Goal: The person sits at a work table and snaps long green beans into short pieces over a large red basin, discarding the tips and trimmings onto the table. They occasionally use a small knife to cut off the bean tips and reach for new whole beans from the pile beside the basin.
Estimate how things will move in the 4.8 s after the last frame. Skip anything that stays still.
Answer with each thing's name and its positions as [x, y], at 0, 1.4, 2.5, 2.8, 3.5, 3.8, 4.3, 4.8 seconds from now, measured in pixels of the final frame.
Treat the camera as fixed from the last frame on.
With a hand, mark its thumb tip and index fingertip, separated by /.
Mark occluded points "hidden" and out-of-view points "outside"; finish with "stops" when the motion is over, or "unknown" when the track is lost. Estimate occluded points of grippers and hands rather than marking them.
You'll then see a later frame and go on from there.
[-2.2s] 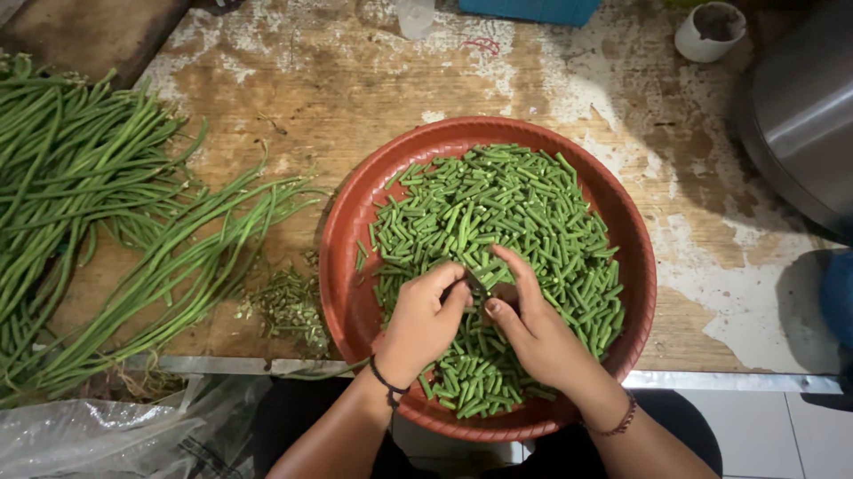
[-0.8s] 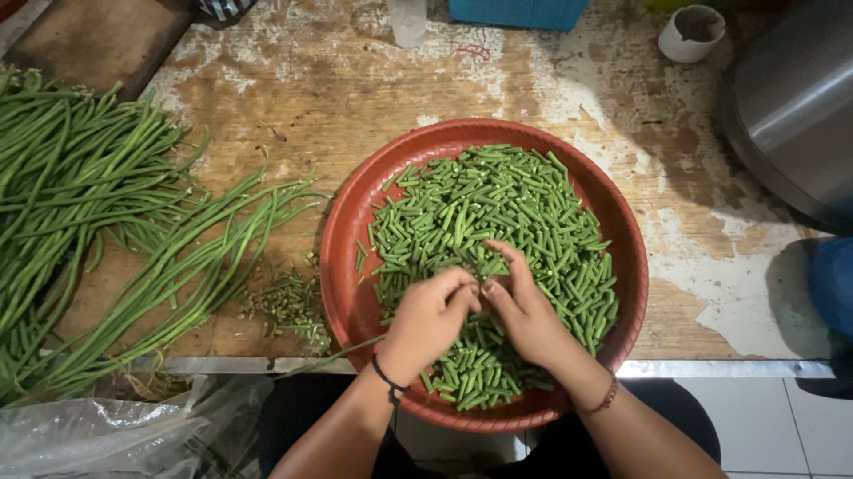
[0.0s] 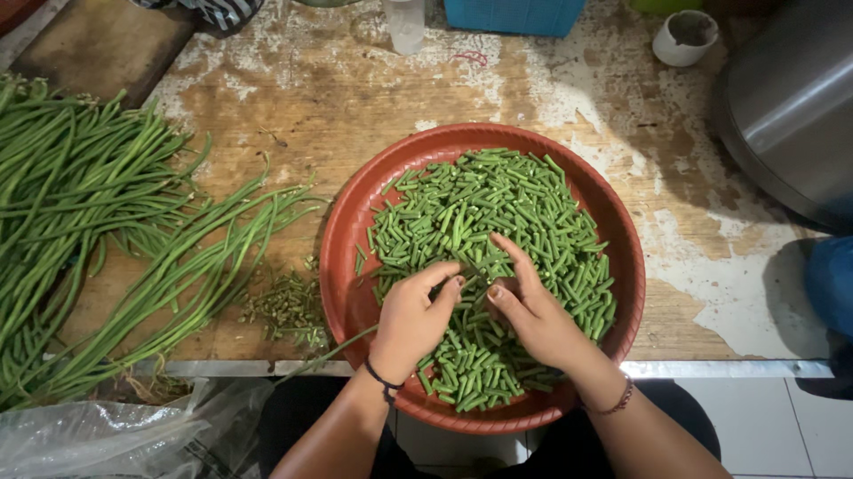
long green bean: [365, 334] [369, 330] [370, 334] [373, 333] [377, 328] stops
right hand: [491, 293]/[493, 240] [486, 301]/[490, 242] [484, 303]/[479, 253] [483, 296]/[480, 256] [496, 294]/[489, 245] stops

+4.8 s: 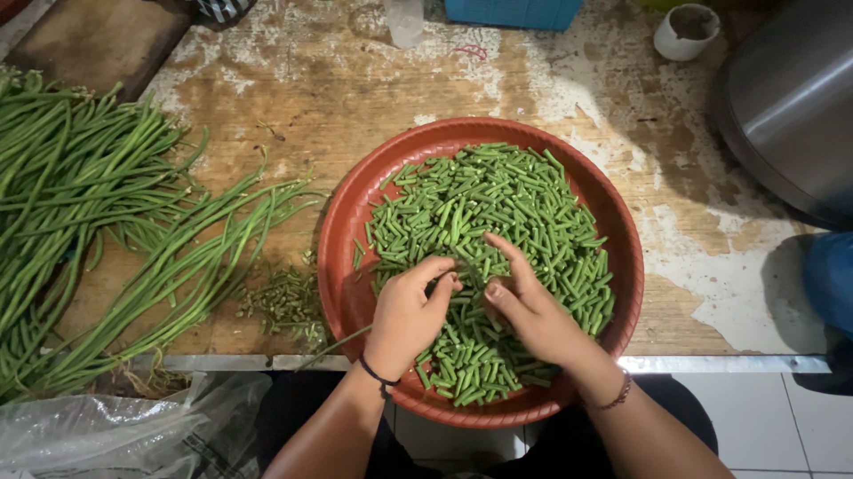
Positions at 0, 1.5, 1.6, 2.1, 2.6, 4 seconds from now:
long green bean: [380, 321] [390, 316] [390, 315] [393, 314] [396, 316] [400, 317]
right hand: [491, 290]/[485, 242] [485, 292]/[481, 245] [485, 289]/[480, 247] [487, 293]/[475, 256] [484, 294]/[480, 245] [481, 296]/[477, 248]

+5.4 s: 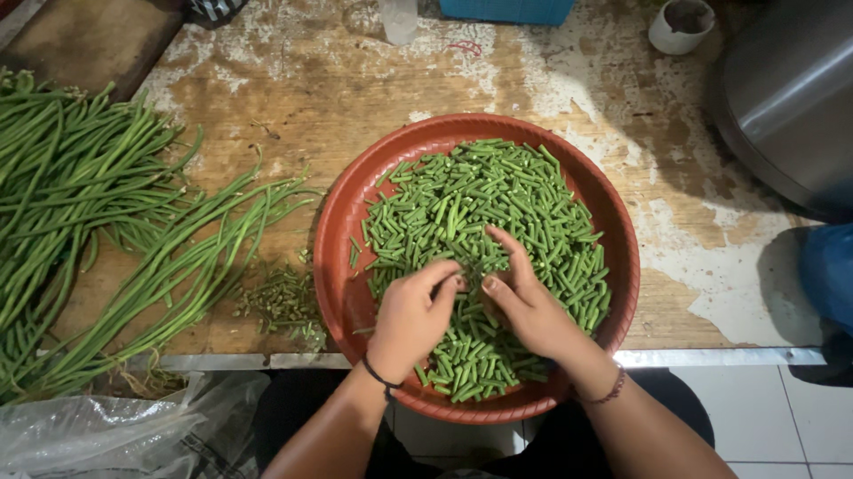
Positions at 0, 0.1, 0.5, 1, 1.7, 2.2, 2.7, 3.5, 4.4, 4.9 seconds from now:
long green bean: [411, 306] [408, 304] [416, 296] [436, 294] [436, 285] [450, 288] [446, 278] [454, 276] stops
right hand: [486, 285]/[484, 237] [481, 291]/[469, 251] [489, 286]/[481, 239] [480, 286]/[478, 241] [483, 295]/[477, 243] [485, 286]/[481, 243] [487, 286]/[478, 246] [476, 300]/[463, 264] [481, 297]/[474, 251] [485, 291]/[477, 250]

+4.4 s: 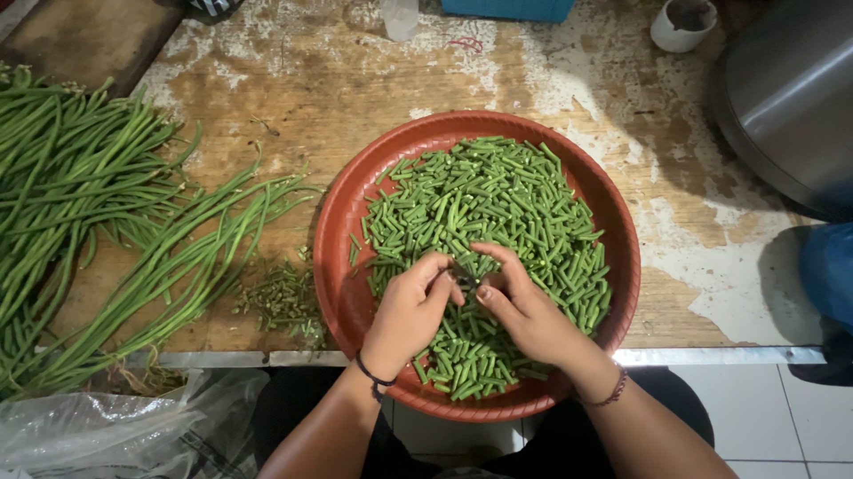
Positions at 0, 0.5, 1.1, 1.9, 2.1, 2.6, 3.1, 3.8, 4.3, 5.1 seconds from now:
small knife with dark blue handle: [485, 301] [496, 305] [487, 303] [483, 301] [490, 296] [530, 301] [528, 297] [523, 305] [542, 287] [506, 319]
long green bean: hidden hidden hidden hidden hidden hidden hidden [257, 258] [398, 288] [429, 414]
left hand: [450, 276]/[459, 270] [456, 279]/[461, 274] [450, 275]/[456, 269] [456, 281]/[446, 285] [464, 280]/[454, 285] [342, 224]/[344, 218] [261, 223]/[263, 225] [286, 197]/[283, 185] [472, 267]/[473, 249] [340, 397]/[337, 367]
right hand: [482, 295]/[476, 249] [487, 289]/[479, 248] [483, 296]/[473, 255] [481, 295]/[475, 270] [486, 289]/[480, 268] [511, 267]/[502, 242] [507, 266]/[493, 241] [505, 274]/[486, 243] [541, 245]/[522, 203] [489, 333]/[459, 291]

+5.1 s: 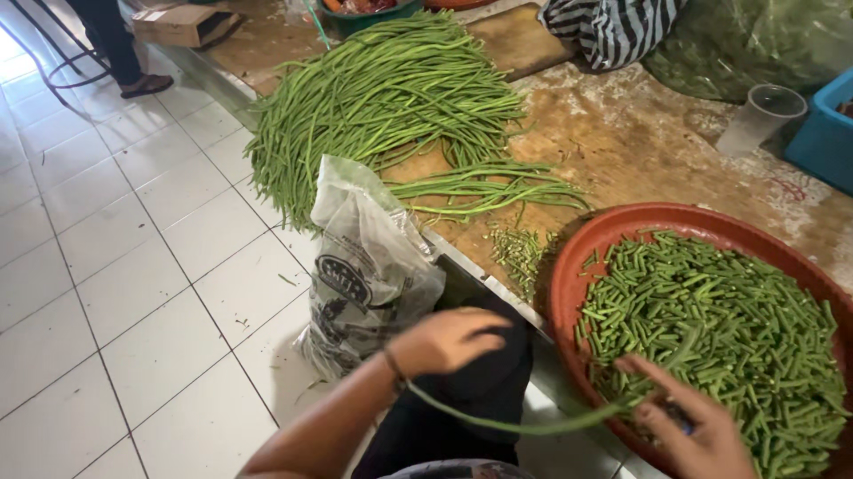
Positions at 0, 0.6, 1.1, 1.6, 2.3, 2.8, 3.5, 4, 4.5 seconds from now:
small knife with dark blue handle: [673, 412] [587, 400] [563, 308] [541, 285] [559, 302] [636, 343] [683, 374] [666, 379] [659, 374]
long green bean: [536, 428] [561, 369] [539, 317] [503, 284] [496, 275] [514, 284] [568, 310] [570, 313] [537, 306]
left hand: [495, 347]/[502, 328] [599, 339]/[611, 336] [539, 286]/[547, 284] [525, 274]/[529, 269] [516, 257]/[522, 254] [579, 284]/[585, 280] [670, 319]/[672, 312] [668, 335]/[671, 328] [633, 325]/[637, 317]
right hand: [645, 411]/[641, 357] [567, 406]/[567, 362] [564, 310]/[559, 268] [538, 284]/[538, 252] [540, 266]/[529, 247] [627, 296]/[620, 264] [683, 347]/[719, 305] [673, 346]/[695, 312] [659, 353]/[655, 322]

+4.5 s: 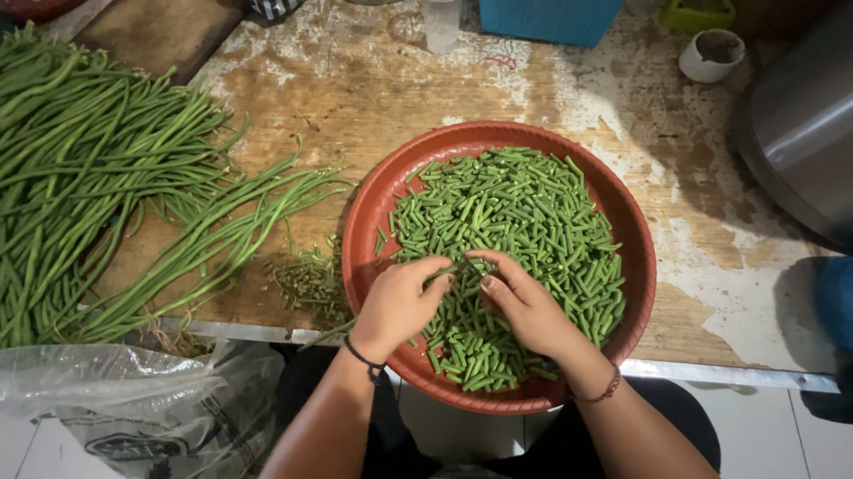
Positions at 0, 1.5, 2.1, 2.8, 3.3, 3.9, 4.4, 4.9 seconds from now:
long green bean: [363, 319] [370, 316] [377, 316] [373, 314] [379, 314] [372, 312] stops
left hand: [449, 278]/[450, 265] [459, 274]/[456, 258] [467, 283]/[470, 268] [455, 273]/[454, 262] [464, 276]/[463, 262] [455, 271]/[453, 255] [460, 275]/[462, 261] [456, 275]/[454, 260]
right hand: [483, 284]/[468, 256] [490, 281]/[488, 233] [491, 274]/[491, 234] [480, 286]/[480, 238] [486, 283]/[483, 242] [490, 282]/[488, 235] [487, 279]/[485, 240] [488, 281]/[475, 255]

